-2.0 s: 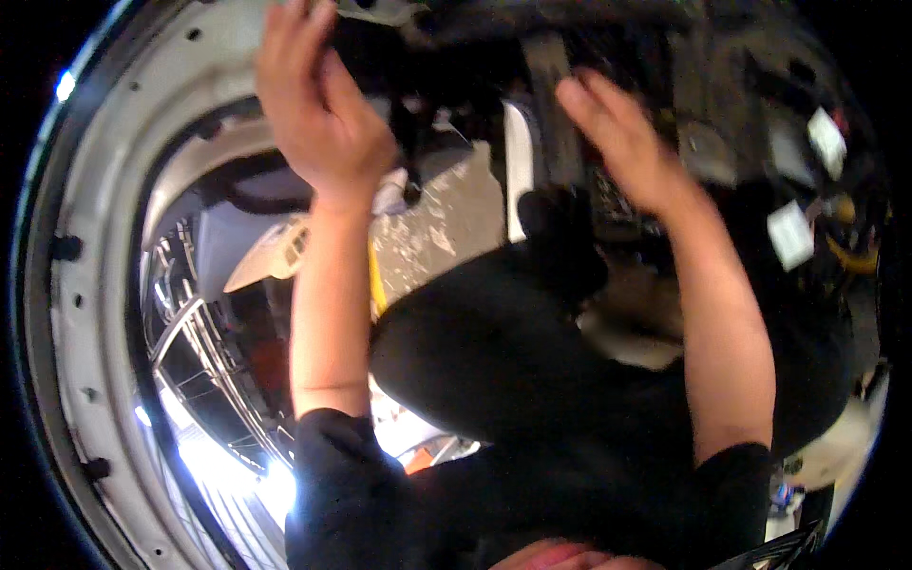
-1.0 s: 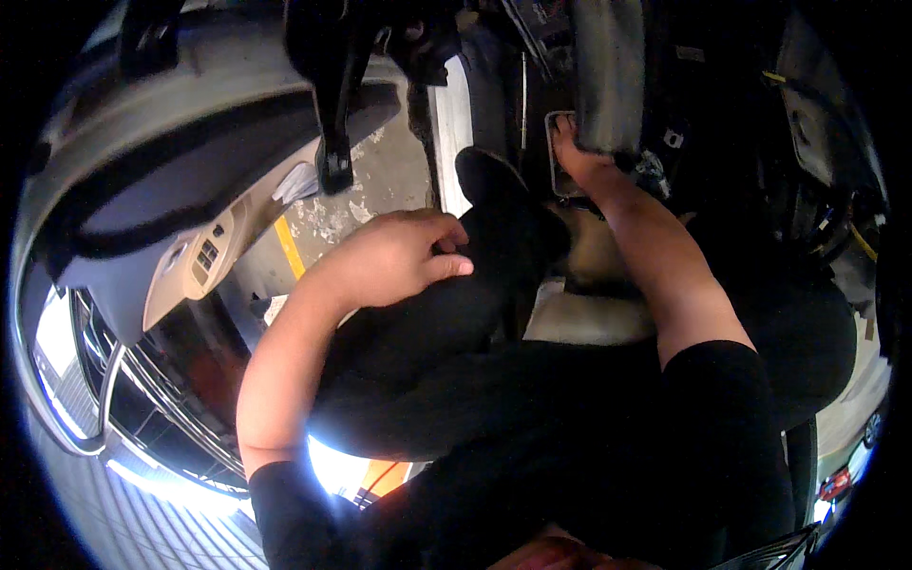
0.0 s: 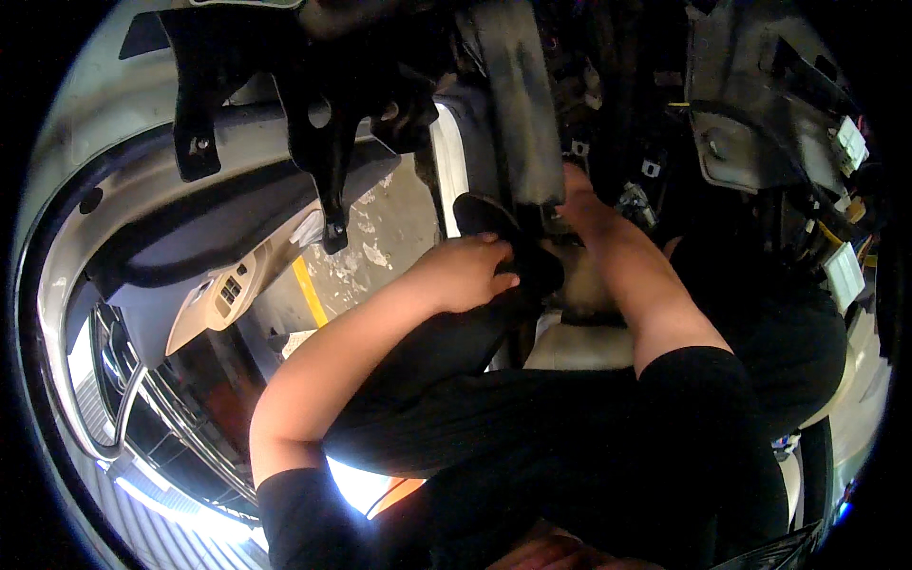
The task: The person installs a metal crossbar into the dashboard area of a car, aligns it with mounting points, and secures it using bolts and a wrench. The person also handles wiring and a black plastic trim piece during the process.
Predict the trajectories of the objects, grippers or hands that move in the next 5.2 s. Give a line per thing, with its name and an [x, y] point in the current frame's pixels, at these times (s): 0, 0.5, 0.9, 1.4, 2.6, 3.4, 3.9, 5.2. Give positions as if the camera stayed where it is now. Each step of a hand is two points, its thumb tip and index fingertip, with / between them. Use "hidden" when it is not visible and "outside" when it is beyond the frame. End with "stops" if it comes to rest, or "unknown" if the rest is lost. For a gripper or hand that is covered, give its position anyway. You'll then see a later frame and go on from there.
left hand: [514, 276]/[503, 255] [526, 217]/[519, 204] [538, 178]/[538, 174] [557, 184]/[555, 181] [570, 222]/[571, 194] [559, 207]/[558, 201] [566, 201]/[562, 201] [564, 192]/[562, 190]
right hand: [548, 181]/[545, 180] [551, 182]/[549, 180] [594, 221]/[592, 214] [662, 333]/[649, 315] [678, 276]/[669, 261] [624, 326]/[646, 325] [629, 326]/[655, 328] [607, 316]/[646, 330]

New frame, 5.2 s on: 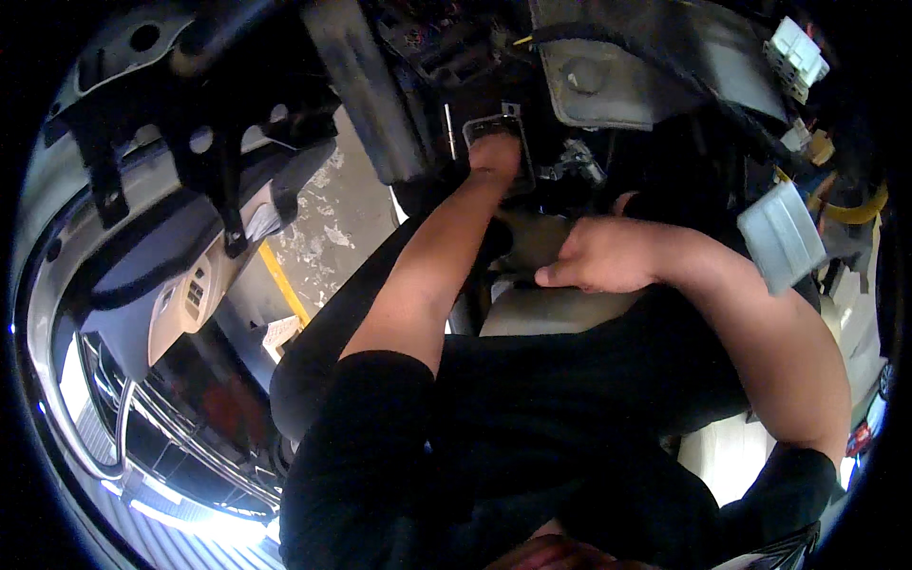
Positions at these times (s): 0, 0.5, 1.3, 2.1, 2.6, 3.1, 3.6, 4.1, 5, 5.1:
silver bolt: hidden hidden [583, 252] hidden hidden hidden hidden [580, 276] hidden hidden
left hand: [509, 154]/[508, 152] [510, 151]/[506, 150] [545, 298]/[541, 270] [511, 155]/[506, 155] [515, 151]/[507, 151] [515, 150]/[507, 146] [503, 158]/[500, 150] [560, 274]/[560, 249] [511, 148]/[507, 153] [512, 150]/[508, 158]
right hand: [540, 276]/[590, 288] [550, 255]/[597, 266] [536, 217]/[560, 254] [544, 264]/[589, 283] [547, 270]/[588, 283] [548, 266]/[584, 281] [557, 239]/[595, 255] [543, 240]/[560, 274] [542, 289]/[574, 292] [545, 293]/[578, 295]

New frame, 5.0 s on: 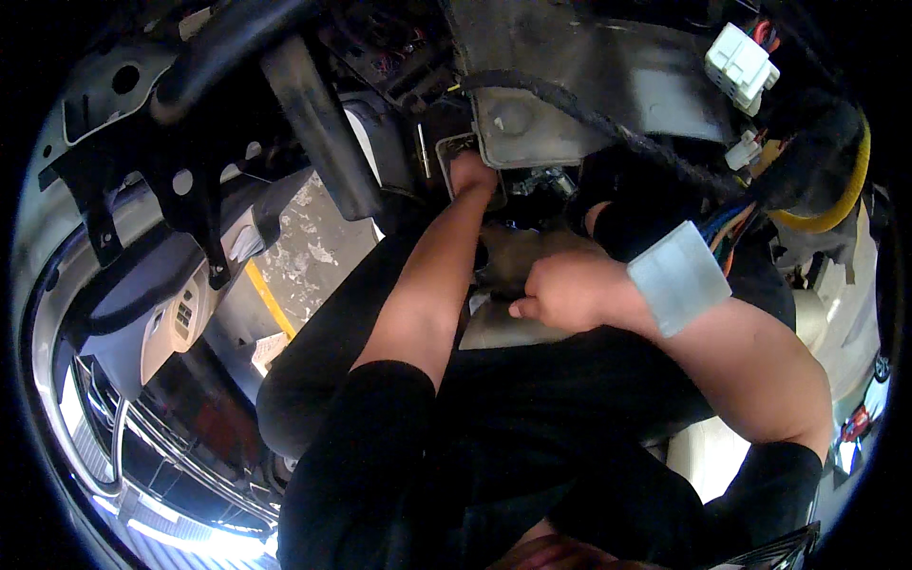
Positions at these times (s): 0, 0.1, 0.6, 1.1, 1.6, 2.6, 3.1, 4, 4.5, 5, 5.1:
left hand: [483, 163]/[479, 168] [484, 165]/[481, 173] [474, 157]/[469, 158] [479, 152]/[474, 146] [481, 165]/[473, 154] [480, 170]/[466, 160] [477, 171]/[472, 154] [282, 167]/[282, 159] [192, 130]/[200, 108] [182, 77]/[208, 51] [195, 106]/[216, 82]
right hand: [509, 309]/[543, 308] [511, 312]/[546, 311] [510, 301]/[545, 296] [523, 304]/[555, 299] [525, 308]/[556, 298] [535, 316]/[565, 305] [540, 321]/[568, 311] [539, 300]/[570, 281] [558, 283]/[577, 272] [543, 286]/[572, 272] [530, 284]/[559, 269]

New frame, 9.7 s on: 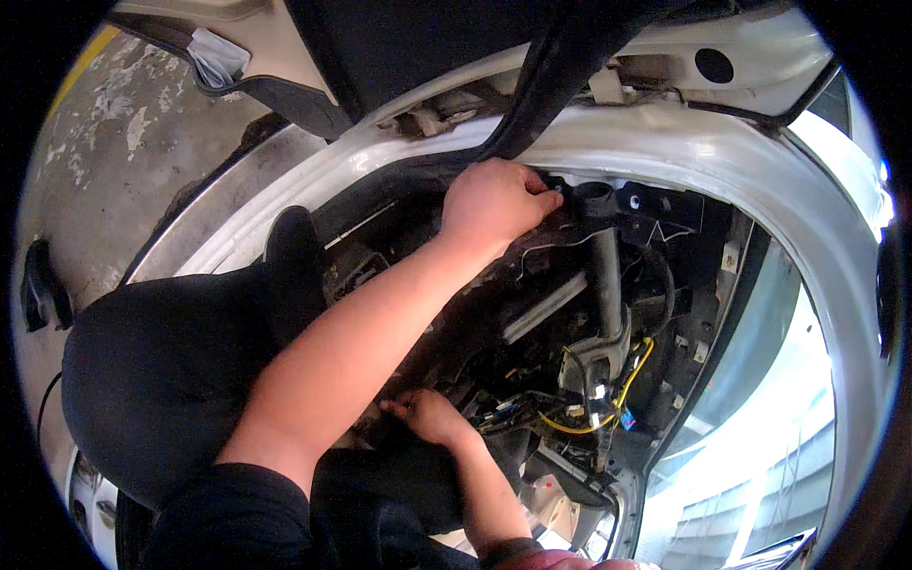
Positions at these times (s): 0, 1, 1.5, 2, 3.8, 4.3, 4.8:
left hand: [559, 201]/[535, 199] [556, 201]/[536, 198] [555, 199]/[536, 197] [554, 201]/[539, 191] [532, 97]/[553, 95] [498, 139]/[544, 139] [488, 149]/[533, 152]
right hand: [383, 405]/[398, 412] [385, 405]/[398, 413] [385, 406]/[396, 411] [385, 405]/[396, 410] [423, 441]/[433, 445] stops

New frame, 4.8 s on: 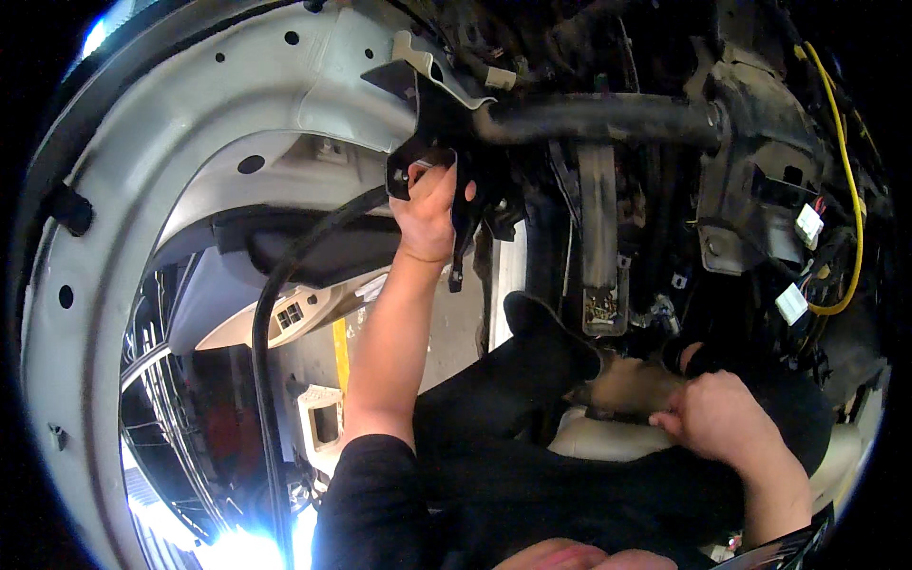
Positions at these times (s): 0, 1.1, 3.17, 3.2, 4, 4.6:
silver bolt: hidden hidden hidden hidden [445, 176] [456, 112]
left hand: [464, 189]/[464, 158] [464, 187]/[461, 160] [578, 421]/[592, 382] [589, 424]/[603, 386] [432, 173]/[440, 162] [454, 150]/[437, 126]
right hand: [657, 423]/[685, 422] [657, 421]/[685, 421] [608, 406]/[600, 410] [609, 406]/[601, 410] [619, 438]/[624, 434] [630, 426]/[640, 424]

